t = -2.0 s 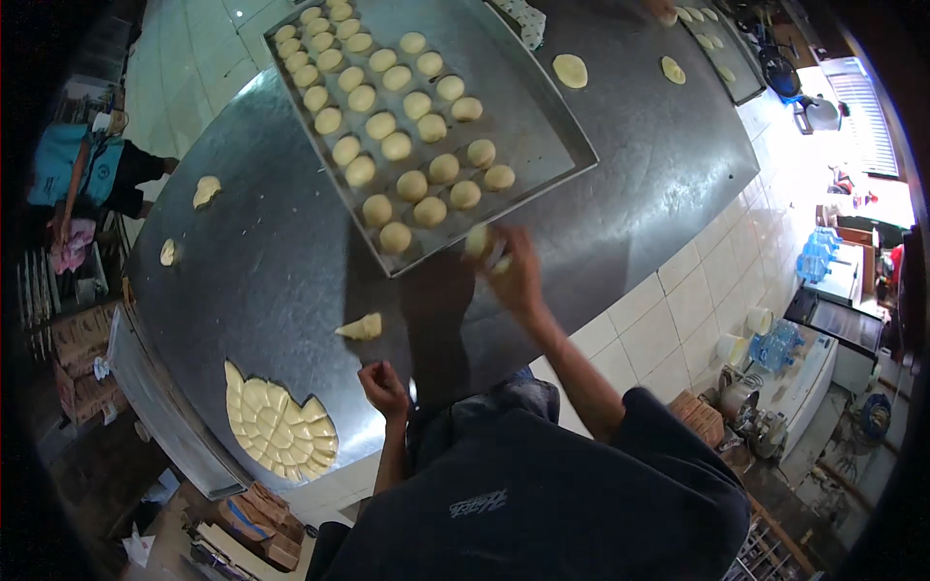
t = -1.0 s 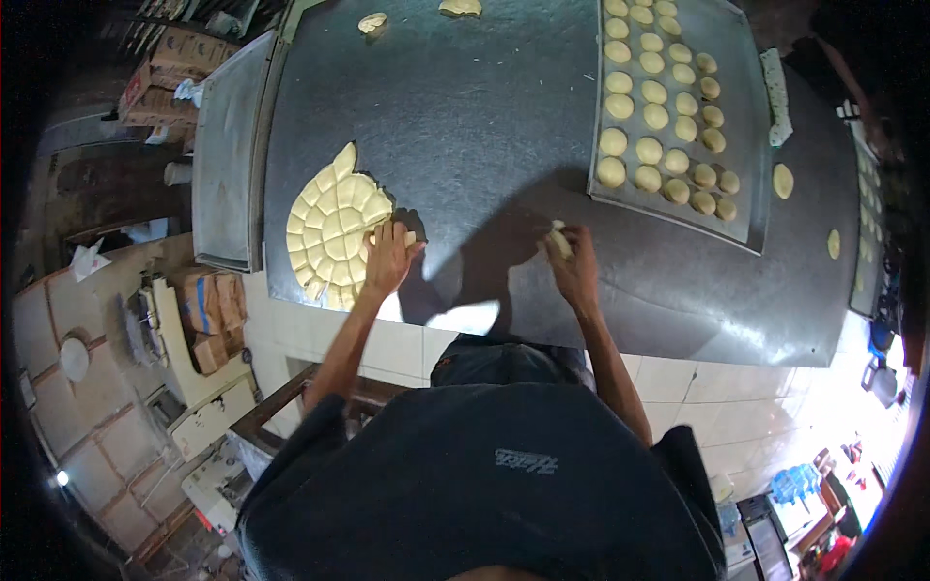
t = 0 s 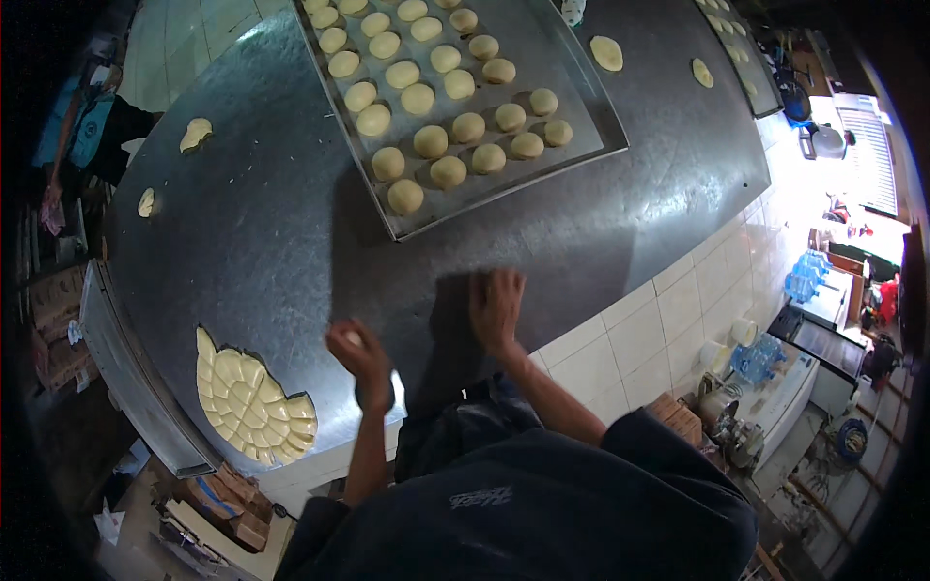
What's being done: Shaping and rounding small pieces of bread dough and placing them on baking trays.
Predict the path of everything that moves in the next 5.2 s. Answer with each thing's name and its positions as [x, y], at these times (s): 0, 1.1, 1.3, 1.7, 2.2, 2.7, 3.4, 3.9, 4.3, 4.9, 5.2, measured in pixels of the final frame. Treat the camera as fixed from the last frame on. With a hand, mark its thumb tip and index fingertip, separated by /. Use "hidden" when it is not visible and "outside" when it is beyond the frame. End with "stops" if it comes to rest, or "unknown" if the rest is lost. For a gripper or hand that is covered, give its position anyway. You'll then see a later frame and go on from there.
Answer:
dough piece: hidden [438, 348] [488, 281] [584, 150] [583, 134] [586, 126] stops
dough piece: [352, 337] [400, 354] [401, 345] [575, 127] [574, 99] stops
dough piece: hidden hidden hidden hidden hidden [306, 445] [345, 340] [340, 375] [321, 357] [371, 381] [414, 329]
dough piece: hidden hidden hidden hidden hidden [310, 423] [427, 367] [528, 313] [549, 294] [483, 328] [449, 345]
left hand: [358, 325]/[346, 332] [411, 363]/[387, 343] [401, 353]/[382, 334] [380, 343]/[375, 348] [382, 354]/[378, 357] [334, 417]/[305, 415] [349, 326]/[340, 332] [347, 353]/[337, 360] [332, 340]/[325, 347] [388, 375]/[367, 366] [419, 343]/[398, 319]
right hand: [494, 279]/[501, 277] [432, 363]/[445, 326] [413, 360]/[417, 327] [562, 144]/[588, 127] [564, 136]/[586, 125] [311, 411]/[305, 390] [501, 270]/[512, 260] [522, 290]/[530, 284] [530, 276]/[541, 275] [481, 338]/[498, 321] [453, 345]/[465, 310]

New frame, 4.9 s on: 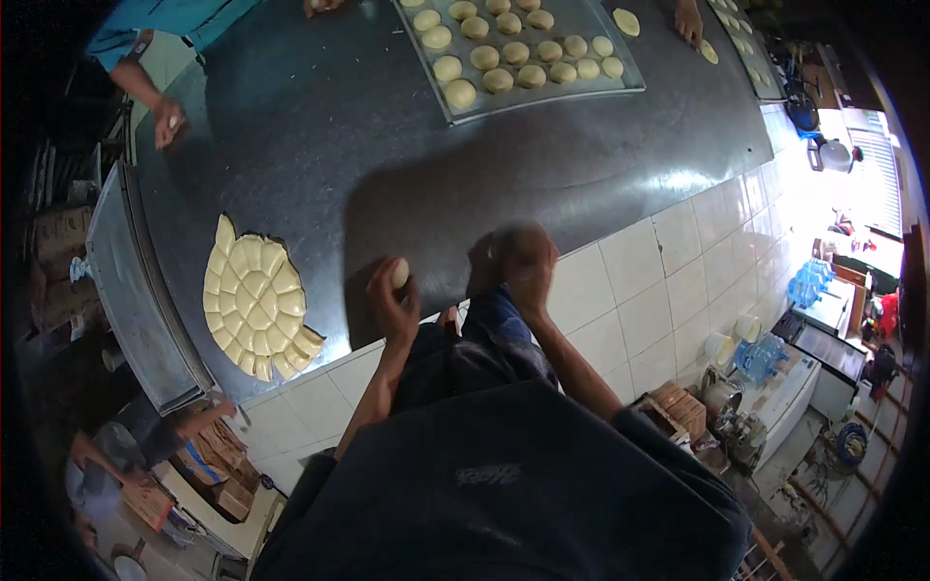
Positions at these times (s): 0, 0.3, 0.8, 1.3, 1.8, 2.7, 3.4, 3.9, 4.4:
dough piece: [398, 273] [451, 218] [543, 71] [560, 4] stops
dough piece: [521, 217] [487, 229] [567, 71] [564, 22] [567, 21] stops
dough piece: hidden hidden hidden hidden [346, 368] [395, 256] [353, 237] [372, 283] [377, 259]
dough piece: hidden hidden hidden hidden [357, 289] hidden hidden [525, 233] [517, 217]
left hand: [415, 273]/[395, 260] [452, 237]/[435, 211] [412, 234]/[404, 238] [415, 245]/[409, 251] [343, 343]/[335, 360] [401, 242]/[383, 244] [364, 222]/[355, 228] [377, 265]/[368, 269] [395, 267]/[368, 249]
right hand: [511, 245]/[530, 225] [484, 248]/[500, 208] [533, 90]/[551, 68] [550, 39]/[577, 25] [350, 293]/[348, 272] [506, 205]/[517, 178] [500, 188]/[507, 174] [516, 231]/[523, 223] [506, 228]/[526, 205]

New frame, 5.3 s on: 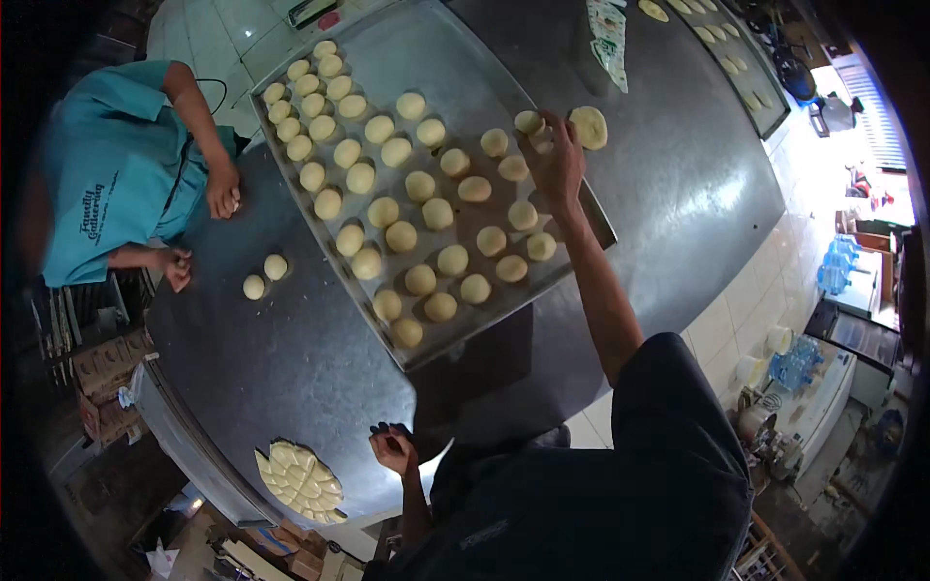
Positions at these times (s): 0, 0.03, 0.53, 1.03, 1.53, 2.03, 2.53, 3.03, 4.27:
dough piece: [543, 144] [541, 144] [544, 155] [542, 162] [539, 170] [535, 179] stops
dough piece: hidden hidden hidden hidden [315, 536] [356, 450] [364, 449] [382, 481] [417, 440]
dough piece: hidden hidden hidden [337, 516] [348, 518] [481, 397] hidden hidden hidden
left hand: [390, 427]/[393, 434] [390, 428]/[394, 436] [393, 427]/[398, 436] [382, 464]/[377, 464] [322, 498]/[318, 503] [369, 427]/[360, 428] [369, 417]/[361, 422] [385, 438]/[374, 441] [411, 430]/[391, 416]
right hand: [526, 139]/[544, 116] [523, 139]/[542, 117] [544, 151]/[554, 143] [388, 429]/[386, 422] [359, 510]/[349, 495] [479, 381]/[486, 366] [456, 388]/[454, 370] [479, 404]/[475, 391] [434, 428]/[432, 405]

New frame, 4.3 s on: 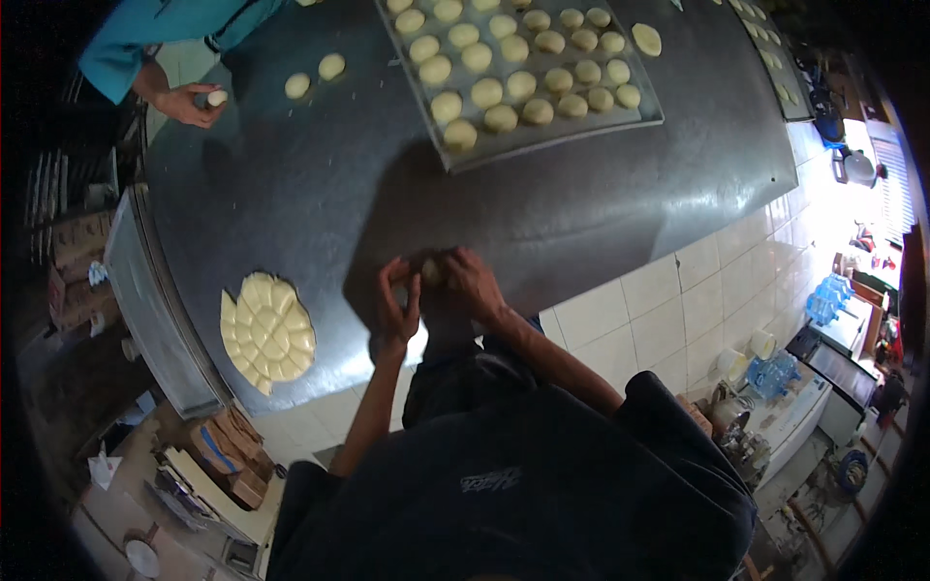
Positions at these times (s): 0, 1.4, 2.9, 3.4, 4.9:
dough piece: [430, 270] hidden outside stops
dough piece: hidden hidden [356, 298] [371, 280] [439, 230]
dough piece: hidden hidden [514, 249] hidden [464, 241]
left hand: [415, 282]/[394, 264] [394, 294]/[385, 295] [363, 284]/[351, 291] [384, 290]/[373, 291] [382, 287]/[375, 280]
right hand: [439, 288]/[443, 257] [414, 123]/[418, 113] [496, 250]/[499, 239] [479, 239]/[486, 230] [450, 239]/[456, 209]

